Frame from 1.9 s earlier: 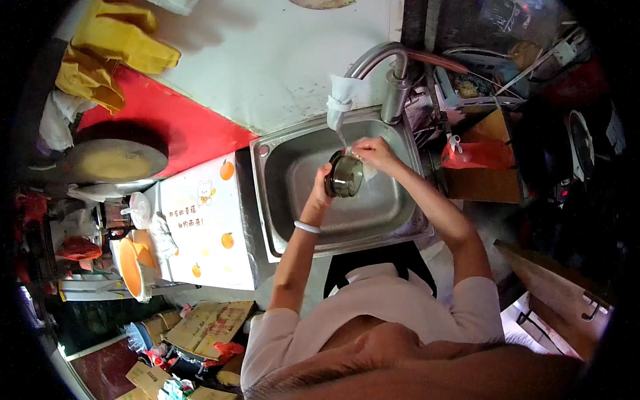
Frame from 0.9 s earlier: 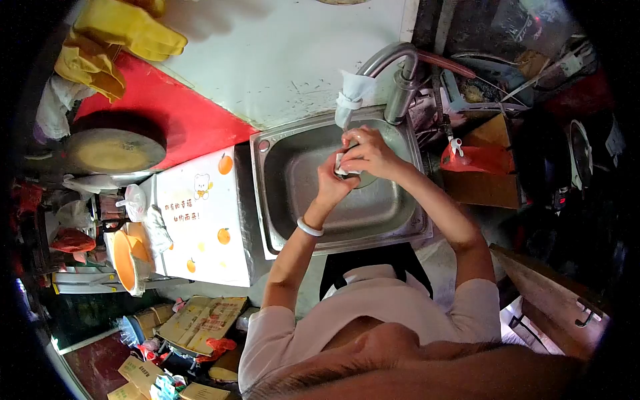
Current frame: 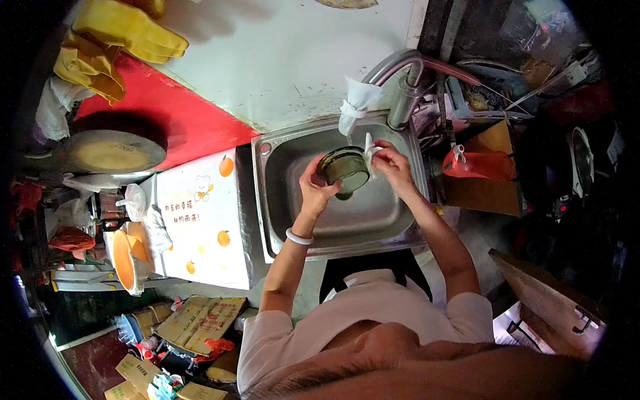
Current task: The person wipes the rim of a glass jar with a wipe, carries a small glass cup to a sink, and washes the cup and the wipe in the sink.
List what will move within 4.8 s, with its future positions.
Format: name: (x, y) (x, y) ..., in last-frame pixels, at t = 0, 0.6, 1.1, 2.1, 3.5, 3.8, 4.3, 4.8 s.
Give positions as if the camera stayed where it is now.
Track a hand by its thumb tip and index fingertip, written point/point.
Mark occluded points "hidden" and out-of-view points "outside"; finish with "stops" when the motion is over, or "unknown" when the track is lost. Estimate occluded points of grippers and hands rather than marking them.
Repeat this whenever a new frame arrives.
green glass cup: (346, 170) (348, 170) (359, 169) (346, 159) (353, 164) (353, 167) stops
white wipe: (370, 153) (341, 148) (356, 144) hidden (364, 154) (367, 171) (359, 156) (362, 171)
left hand: (340, 181)/(328, 155) (345, 173)/(338, 148) (350, 166)/(354, 156) (334, 156)/(342, 153) (337, 145)/(360, 154) (341, 146)/(365, 150) (343, 143)/(348, 137) (341, 148)/(355, 147)
right hand: (375, 161)/(373, 159) (344, 155)/(346, 150) (360, 143)/(357, 141) (354, 136)/(353, 135) (364, 166)/(366, 160) (372, 182)/(372, 172) (352, 157)/(357, 152) (355, 182)/(368, 173)

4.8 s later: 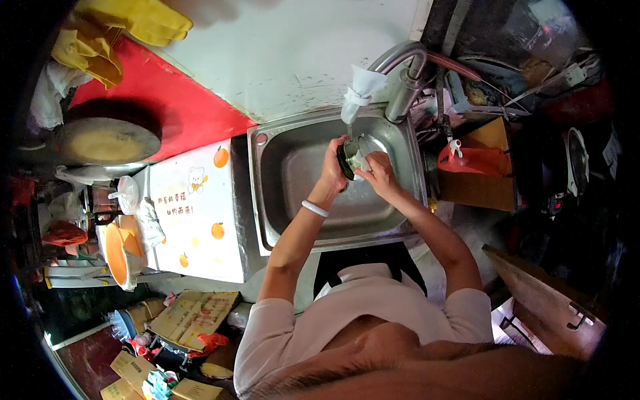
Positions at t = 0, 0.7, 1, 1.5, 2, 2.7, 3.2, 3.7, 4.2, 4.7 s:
green glass cup: (349, 160) (354, 172) (350, 170) (352, 169) (356, 176) (350, 160) (353, 163) (345, 158) (352, 160) (360, 167)
white wipe: (361, 162) (346, 150) (343, 142) (349, 159) (335, 156) (368, 176) (354, 143) (357, 146) (358, 143) (342, 155)
left hand: (340, 139)/(353, 138) (331, 137)/(362, 145) (331, 144)/(360, 152) (335, 135)/(359, 146) (351, 172)/(351, 158) (359, 171)/(348, 147) (356, 165)/(346, 149) (345, 163)/(339, 145) (359, 169)/(351, 147) (353, 170)/(350, 147)
right hand: (354, 173)/(366, 164) (348, 156)/(344, 145) (347, 144)/(351, 141) (362, 166)/(349, 157) (348, 157)/(347, 153) (358, 162)/(365, 162) (364, 150)/(361, 141) (355, 152)/(357, 144) (364, 152)/(364, 145) (351, 159)/(337, 147)

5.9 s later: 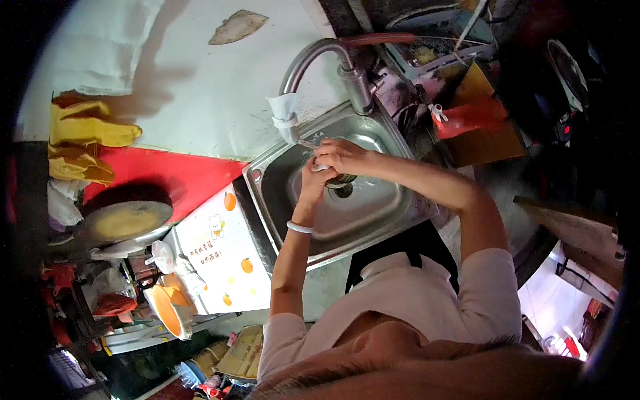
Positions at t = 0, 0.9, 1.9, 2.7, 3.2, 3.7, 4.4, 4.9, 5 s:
green glass cup: (340, 177) (321, 163) (318, 174) (329, 152) (340, 172) (331, 171) (326, 158) (327, 169) (324, 170)
white wipe: (320, 166) (361, 144) (317, 156) (351, 156) (338, 135) (303, 157) (340, 164) (316, 143) (328, 151)
left hand: (339, 172)/(331, 157) (310, 165)/(321, 155) (325, 174)/(335, 170) (324, 159)/(323, 155) (328, 171)/(326, 166) (315, 162)/(310, 158) (310, 158)/(308, 154) (312, 162)/(312, 157) (312, 166)/(312, 162)
right hand: (327, 164)/(321, 162) (363, 143)/(359, 142) (324, 173)/(320, 161) (339, 165)/(344, 155) (340, 138)/(337, 141) (308, 163)/(312, 155) (339, 172)/(343, 153) (311, 159)/(310, 150) (315, 163)/(328, 148)

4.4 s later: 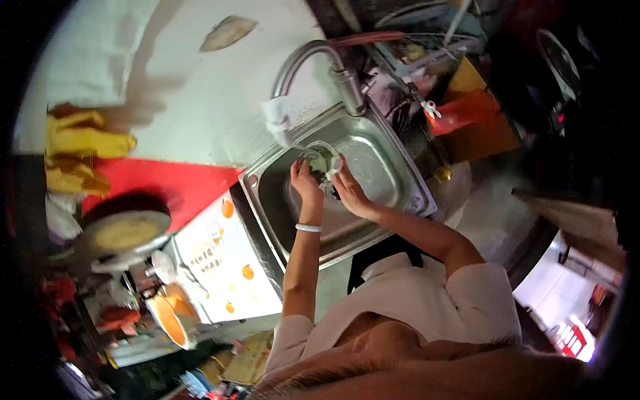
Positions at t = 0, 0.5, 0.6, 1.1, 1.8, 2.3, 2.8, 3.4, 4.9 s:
green glass cup: (321, 161) (322, 171) (320, 172) (325, 165) (315, 162) (330, 169) (325, 162) (328, 161) (319, 175)
white wipe: (335, 166) (311, 146) (322, 153) (321, 143) (326, 175) (323, 145) (333, 136) hidden hidden
left hand: (305, 161)/(303, 158) (307, 165)/(307, 161) (308, 169)/(307, 165) (306, 171)/(301, 166) (303, 166)/(305, 161) (305, 161)/(319, 160) (312, 155)/(319, 153) (301, 159)/(317, 154) (292, 165)/(323, 155)
right hand: (334, 174)/(338, 155) (307, 162)/(305, 153) (310, 166)/(323, 151) (324, 153)/(327, 151) (317, 190)/(328, 162) (319, 153)/(324, 155) (322, 142)/(328, 147) (339, 153)/(337, 157) (322, 173)/(321, 172)

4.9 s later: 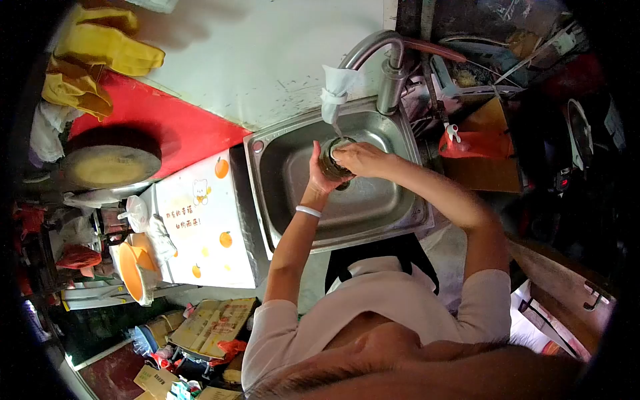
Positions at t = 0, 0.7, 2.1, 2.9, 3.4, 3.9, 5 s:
green glass cup: (336, 160) (342, 153) (352, 149) (326, 161) (283, 206) (292, 227) (236, 272)
white wipe: hidden (347, 145) hidden (375, 160) (316, 131) (327, 136) (327, 145)
left hand: (312, 142)/(346, 142) (323, 134)/(346, 136) (328, 131)/(349, 132) (342, 165)/(321, 140) (271, 198)/(280, 186) (287, 220)/(289, 210) (226, 277)/(232, 278)
right hand: (343, 159)/(341, 158) (348, 152)/(349, 154) (364, 148)/(361, 148) (378, 151)/(376, 152) (322, 128)/(319, 127) (325, 134)/(325, 130) (324, 137)/(323, 135)

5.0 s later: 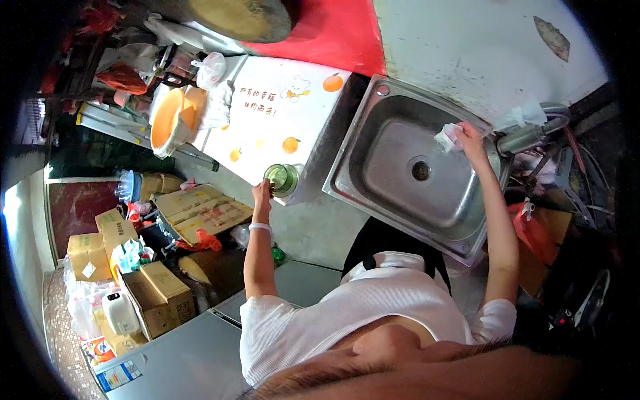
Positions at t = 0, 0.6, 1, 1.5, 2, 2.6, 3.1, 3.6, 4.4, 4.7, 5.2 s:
green glass cup: (280, 180) (293, 180) stops
white wipe: (449, 138) (449, 143) (456, 156) (462, 152) (458, 136) (468, 144) (464, 142) (476, 154) (461, 153) (453, 168) (464, 146)
left hand: (266, 179)/(270, 183) (443, 132)/(453, 144) (436, 145)/(436, 153) (461, 135)/(468, 141) (459, 136)/(462, 136) (472, 142)/(470, 143) (459, 133)/(452, 136) (465, 135)/(462, 139) (462, 114)/(478, 139) (463, 137)/(470, 153) (465, 122)/(463, 129)
right hand: (452, 130)/(451, 128) (453, 133)/(452, 134) (480, 147)/(475, 147) (452, 178)/(459, 168) (456, 142)/(459, 138) (464, 144)/(463, 138) (474, 150)/(471, 142) (495, 148)/(486, 148) (483, 165)/(478, 162) (463, 150)/(463, 146) (482, 156)/(482, 156)

